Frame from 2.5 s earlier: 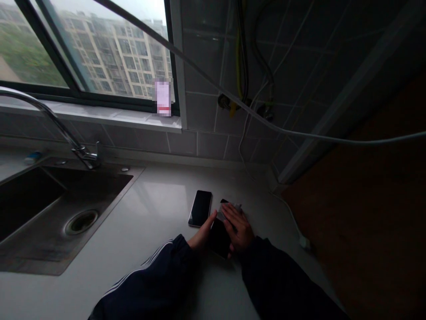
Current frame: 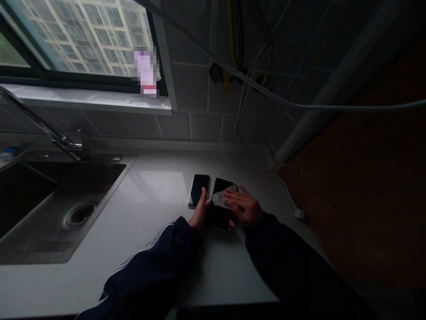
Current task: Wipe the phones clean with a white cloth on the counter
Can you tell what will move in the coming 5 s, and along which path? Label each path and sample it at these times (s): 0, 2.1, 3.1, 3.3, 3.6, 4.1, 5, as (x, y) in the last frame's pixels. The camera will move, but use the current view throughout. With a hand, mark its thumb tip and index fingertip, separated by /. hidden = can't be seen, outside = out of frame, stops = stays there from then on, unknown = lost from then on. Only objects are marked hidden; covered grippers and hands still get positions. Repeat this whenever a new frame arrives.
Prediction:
white-backed smartphone: (222, 204) (210, 189) (215, 185) (218, 187) (223, 199) (225, 196) (225, 200)
white cloth: (226, 197) (222, 198) (221, 201) (221, 201) (229, 186) (225, 194) (231, 187)
left hand: (206, 189)/(231, 199) (205, 185)/(220, 185) (205, 186)/(226, 195) (208, 187)/(226, 192) (214, 191)/(231, 198) (211, 191)/(223, 191) (214, 191)/(230, 195)
right hand: (229, 206)/(221, 201) (222, 217)/(215, 210) (214, 233)/(208, 207) (216, 221)/(211, 203) (230, 202)/(231, 182) (223, 212)/(215, 196) (227, 204)/(227, 186)

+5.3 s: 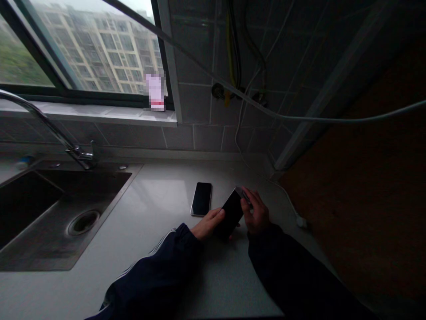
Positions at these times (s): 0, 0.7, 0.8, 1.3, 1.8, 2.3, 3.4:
white-backed smartphone: (229, 214) (230, 220) (229, 219) (229, 213) (228, 222) (219, 199) (227, 198)
white cloth: (242, 193) (242, 193) (242, 193) (246, 202) (234, 193) (221, 198) (239, 197)
left hand: (225, 210)/(236, 215) (224, 209)/(238, 223) (219, 204)/(238, 221) (218, 201)/(236, 211) (229, 215)/(234, 215) (205, 191)/(224, 194) (209, 193)/(214, 186)
right hand: (243, 200)/(241, 187) (247, 195)/(239, 190) (247, 195)/(239, 189) (246, 191)/(241, 191) (238, 200)/(235, 189) (227, 213)/(222, 198) (235, 201)/(231, 198)

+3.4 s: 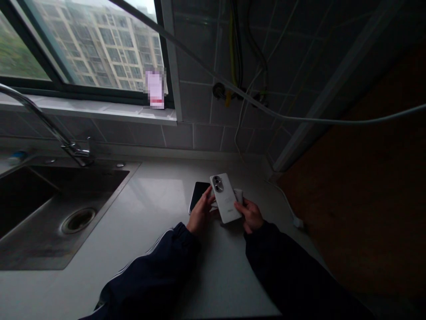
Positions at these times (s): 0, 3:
white-backed smartphone: (226, 198) (219, 225)
white cloth: (238, 197) (224, 202)
left hand: (207, 192)/(212, 185) (212, 197)/(227, 198)
right hand: (233, 201)/(230, 198) (226, 212)/(218, 200)

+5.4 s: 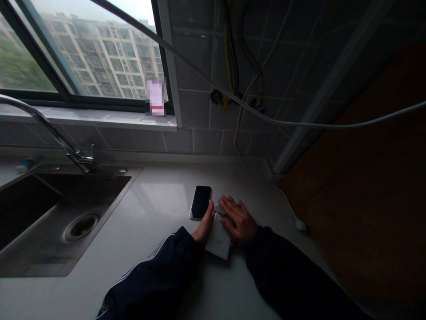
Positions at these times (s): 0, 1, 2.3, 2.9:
white-backed smartphone: (220, 232) (219, 230) (220, 229) (215, 219)
white cloth: (222, 209) (224, 209) (221, 209) (217, 219)
left hand: (213, 201)/(229, 203) (212, 200)/(229, 202) (209, 199)/(225, 200) (199, 197)/(223, 201)
right hand: (223, 221)/(218, 202) (220, 231)/(215, 209) (221, 227)/(214, 212) (226, 229)/(218, 228)

